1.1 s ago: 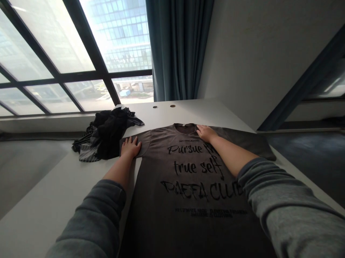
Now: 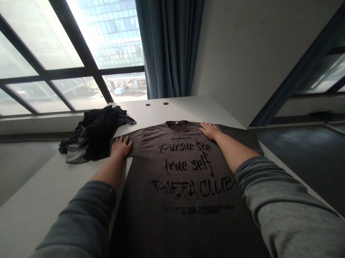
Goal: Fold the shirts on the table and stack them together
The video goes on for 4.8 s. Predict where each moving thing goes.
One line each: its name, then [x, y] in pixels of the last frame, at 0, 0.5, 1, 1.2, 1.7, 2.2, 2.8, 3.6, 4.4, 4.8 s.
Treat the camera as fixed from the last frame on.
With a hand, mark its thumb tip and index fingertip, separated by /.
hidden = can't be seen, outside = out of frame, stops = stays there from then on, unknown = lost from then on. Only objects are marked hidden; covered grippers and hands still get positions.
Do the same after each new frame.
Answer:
right hand: [200, 128]/[201, 123] [209, 126]/[211, 121] [225, 131]/[227, 127] [230, 129]/[237, 126] [229, 137]/[231, 132] [229, 137]/[232, 130] [197, 149]/[197, 138] [185, 134]/[186, 128] [186, 134]/[186, 130] [188, 132]/[188, 130]

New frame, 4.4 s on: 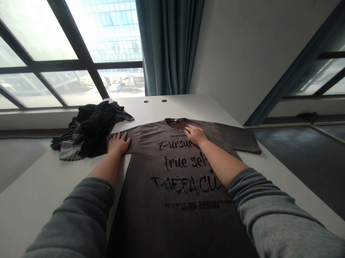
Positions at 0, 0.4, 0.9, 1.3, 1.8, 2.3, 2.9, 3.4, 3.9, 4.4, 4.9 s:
gray-brown printed T-shirt: [185, 172] [185, 172] [185, 172] [185, 172] [185, 172] [185, 172] [185, 172] [188, 177] [189, 181] [189, 180] [184, 169]
right hand: [185, 131]/[185, 128] [188, 129]/[187, 127] [195, 138]/[194, 133] [215, 151]/[214, 141] [211, 173]/[207, 160] [242, 248]/[229, 215] outside/[252, 236] outside outside outside [272, 171]/[271, 168]

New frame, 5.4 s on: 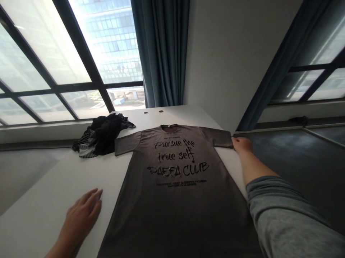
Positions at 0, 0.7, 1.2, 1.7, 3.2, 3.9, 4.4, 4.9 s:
left hand: [98, 200]/[101, 190] [103, 192]/[104, 187] [103, 193]/[104, 186] [103, 192]/[104, 186] [109, 179]/[108, 173] unknown
right hand: [233, 138]/[234, 141] [227, 135]/[228, 134] [225, 135]/[224, 129] [216, 133]/[211, 127] [197, 146]/[193, 141] [211, 150]/[207, 148] stops

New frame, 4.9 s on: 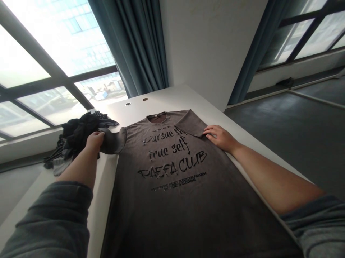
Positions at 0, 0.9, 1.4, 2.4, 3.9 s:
left hand: [104, 133]/[104, 135] [149, 137]/[147, 140] [142, 137]/[141, 133] [132, 131]/[129, 128] [124, 157]/[125, 149]
right hand: [207, 135]/[203, 135] [205, 136]/[201, 137] [203, 140]/[198, 137] stops

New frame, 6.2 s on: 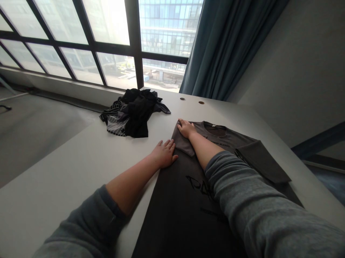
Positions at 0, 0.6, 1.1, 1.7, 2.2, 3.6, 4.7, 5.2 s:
gray-brown printed T-shirt: [215, 183] [218, 185] [218, 185] [218, 185] [218, 185] [222, 195] [218, 182] [217, 182]
left hand: [178, 156]/[177, 144] [180, 159]/[176, 146] [184, 160]/[184, 147] [171, 166]/[172, 151] [145, 225]/[149, 197] outside/[133, 249] outside/[137, 241] outside
right hand: [177, 125]/[178, 119] [176, 126]/[178, 120] [222, 133]/[224, 128] [254, 160]/[252, 154] [287, 245]/[273, 216] [218, 168]/[214, 167] [171, 135]/[175, 132] [190, 124]/[191, 128]

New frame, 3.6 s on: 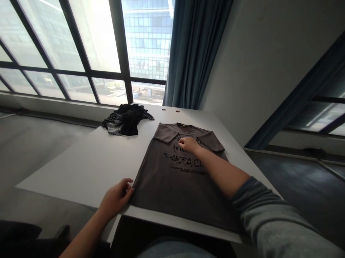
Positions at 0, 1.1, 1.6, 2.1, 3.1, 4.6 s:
gray-brown printed T-shirt: [186, 161] [188, 160] [187, 159] [194, 162] [195, 165] [197, 163]
left hand: [132, 188]/[132, 184] [133, 195]/[134, 184] [144, 185]/[143, 189] [175, 201]/[176, 196] [177, 200]/[184, 182] [194, 207]/[191, 204]
right hand: [180, 144]/[179, 145] [155, 132]/[158, 131] [167, 124]/[168, 127] [179, 131]/[180, 133] [181, 135]/[182, 135] [185, 130]/[183, 126]

